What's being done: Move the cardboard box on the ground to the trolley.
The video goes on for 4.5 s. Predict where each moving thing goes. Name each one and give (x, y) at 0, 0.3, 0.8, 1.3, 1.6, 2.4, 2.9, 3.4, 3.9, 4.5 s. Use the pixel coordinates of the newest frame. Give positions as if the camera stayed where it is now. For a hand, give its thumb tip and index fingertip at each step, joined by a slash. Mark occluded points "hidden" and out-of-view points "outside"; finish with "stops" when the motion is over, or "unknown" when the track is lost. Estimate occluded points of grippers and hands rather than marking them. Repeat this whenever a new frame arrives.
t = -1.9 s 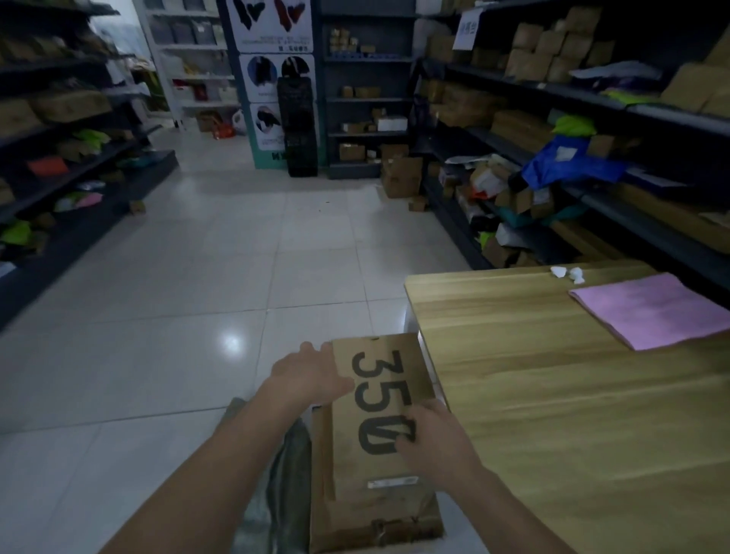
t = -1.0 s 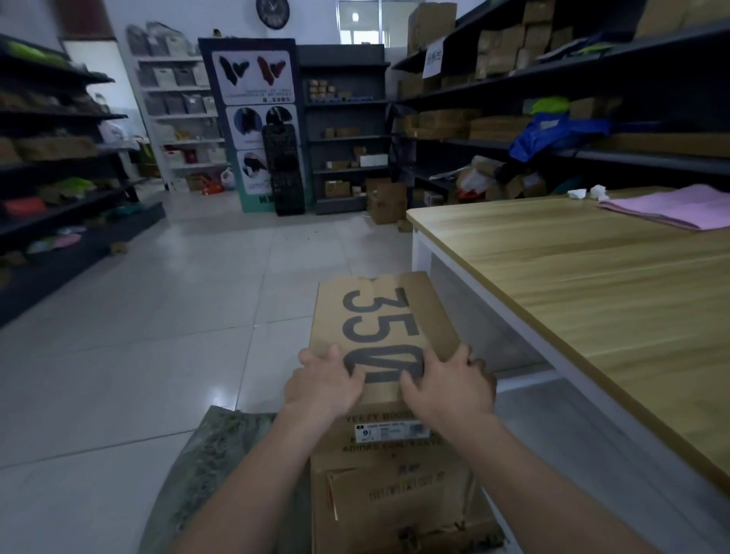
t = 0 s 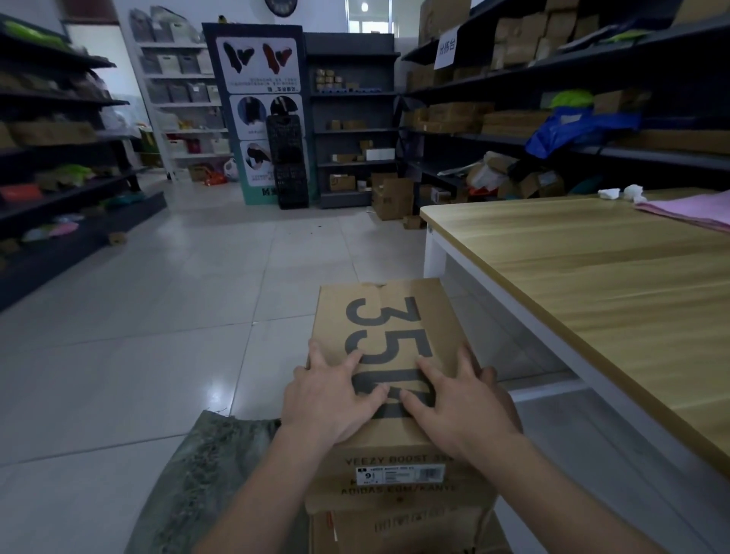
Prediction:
brown shoebox marked 350: (391, 379) (393, 386) (357, 336) outside hidden hidden hidden hidden hidden hidden
left hand: (388, 383)/(361, 345) (391, 392)/(360, 351) (359, 352)/(324, 317) unknown
right hand: (403, 388)/(420, 351) (403, 395)/(419, 357) (357, 355)/(394, 337) unknown

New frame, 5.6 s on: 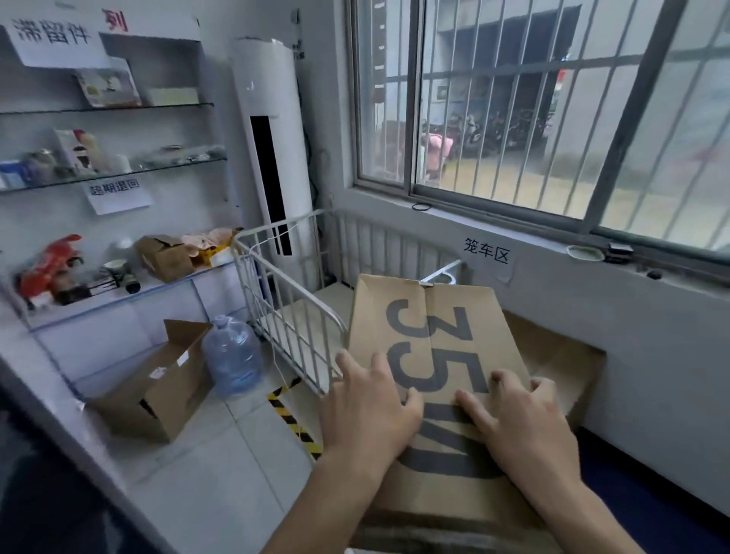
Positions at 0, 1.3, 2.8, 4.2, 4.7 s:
brown shoebox marked 350: (439, 400) (410, 295) (406, 425) (418, 447) (417, 445)
left hand: (416, 384)/(387, 362) (397, 292)/(385, 286) (395, 425)/(385, 426) (422, 451)/(400, 443) (420, 448)/(400, 441)
right hand: (457, 391)/(489, 375) (420, 302)/(441, 301) (415, 422)/(416, 415) (419, 450)/(422, 427) (421, 451)/(421, 432)

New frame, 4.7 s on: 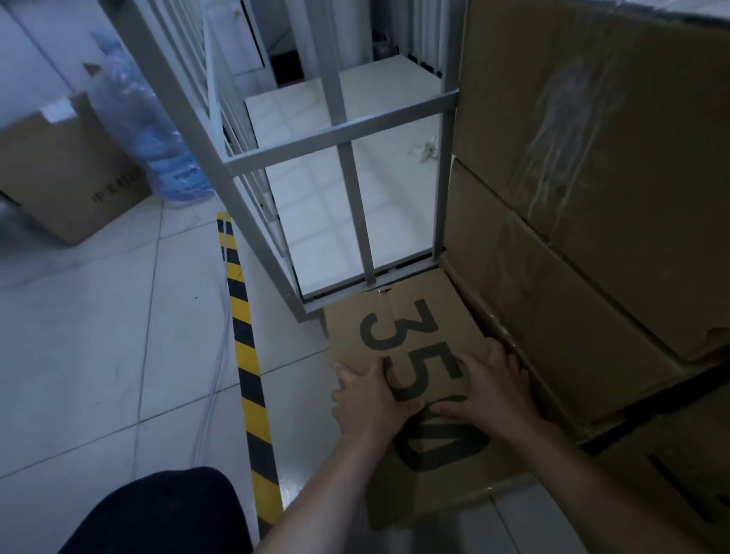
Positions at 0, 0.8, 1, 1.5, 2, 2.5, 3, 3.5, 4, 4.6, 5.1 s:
brown shoebox marked 350: (420, 391) (418, 376) (408, 361) (408, 361) (408, 361) hidden hidden hidden hidden hidden hidden
left hand: (428, 398)/(385, 359) (398, 370)/(373, 351) (346, 343)/(339, 324) outside unknown
right hand: (427, 408)/(450, 355) (435, 386)/(440, 351) (437, 355)/(438, 343) unknown

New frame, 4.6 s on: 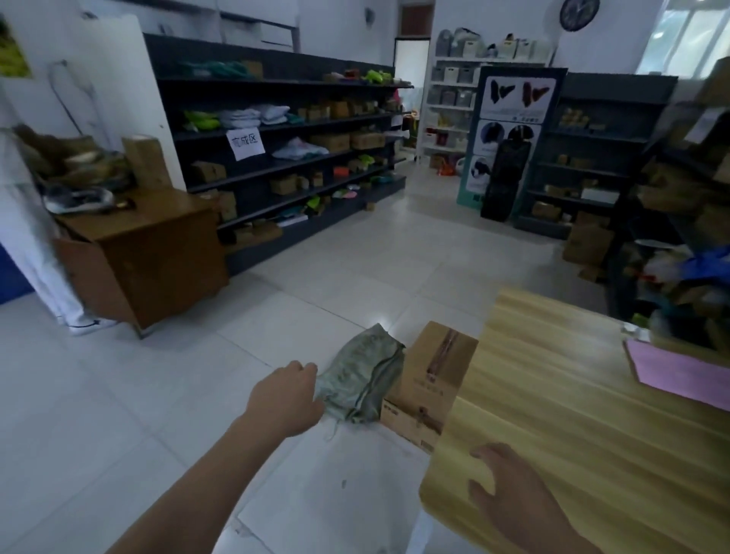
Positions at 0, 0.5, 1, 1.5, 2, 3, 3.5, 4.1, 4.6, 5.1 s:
cardboard box with pink printed tape: (439, 368) (439, 368) (439, 368) (439, 368) (439, 368) (433, 358) (433, 360) (426, 343) (423, 262) (415, 221)
left hand: (324, 395)/(313, 373) (307, 267)/(295, 260) (348, 222)/(343, 217) (395, 250)/(392, 247) (420, 320)/(420, 312) (427, 348)/(421, 344) (430, 353)/(426, 339) (423, 338)/(418, 321) (420, 256)/(412, 241) (413, 208)/(407, 199)
right hand: (465, 480)/(467, 446) (399, 347)/(400, 333) (395, 259)/(401, 266) (436, 285)/(447, 284) (438, 337)/(444, 336) (451, 363)/(463, 364) (447, 362)/(463, 362) (440, 345)/(455, 347) (436, 261)/(459, 265) (436, 212)/(456, 222)

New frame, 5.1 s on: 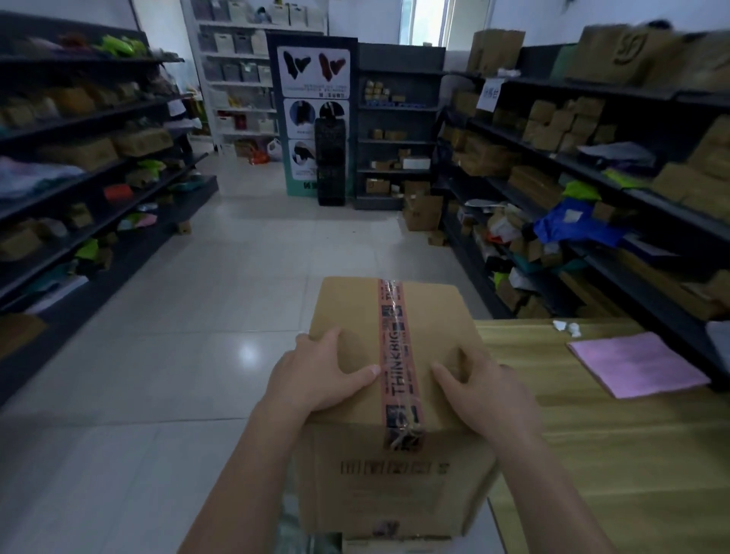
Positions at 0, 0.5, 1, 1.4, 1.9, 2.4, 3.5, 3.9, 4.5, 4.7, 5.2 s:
cardboard box with pink printed tape: (396, 391) (383, 444) outside hidden hidden hidden hidden hidden hidden hidden hidden
left hand: (383, 367)/(339, 325) (382, 399)/(335, 334) (578, 530)/(495, 407) outside unknown
right hand: (434, 361)/(461, 353) (436, 400)/(489, 369) outside/(702, 525) outside unknown

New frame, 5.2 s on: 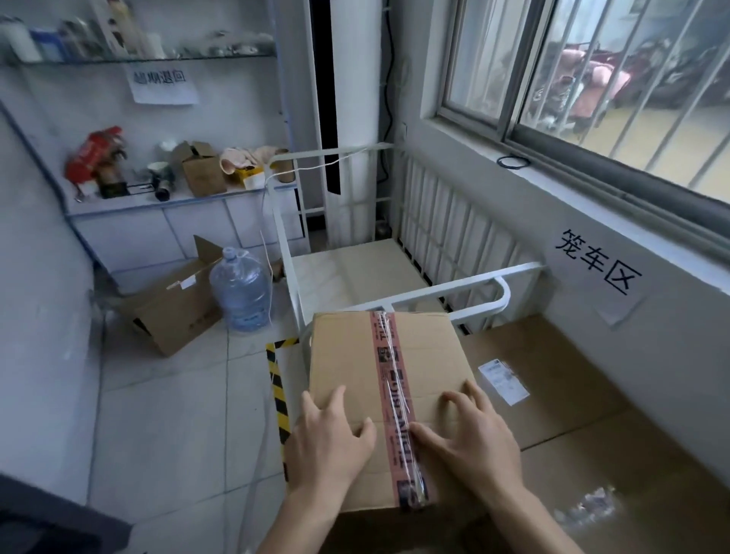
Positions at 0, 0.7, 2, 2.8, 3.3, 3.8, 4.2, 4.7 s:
cardboard box with pink printed tape: (394, 423) (391, 471) (386, 480) (389, 473) (385, 457) (385, 457) (385, 457) hidden
left hand: (369, 412)/(341, 376) (376, 459)/(353, 442) (380, 468)/(359, 460) (377, 466)/(356, 450) (342, 446)/(322, 439) (229, 417)/(215, 395) (74, 541)/(73, 494) outside
right hand: (408, 426)/(442, 392) (394, 480)/(414, 442) (382, 469)/(396, 439) (388, 464)/(389, 452) (404, 420)/(406, 420) (345, 403)/(349, 370) (253, 478)/(254, 415) (69, 513)/(91, 440)

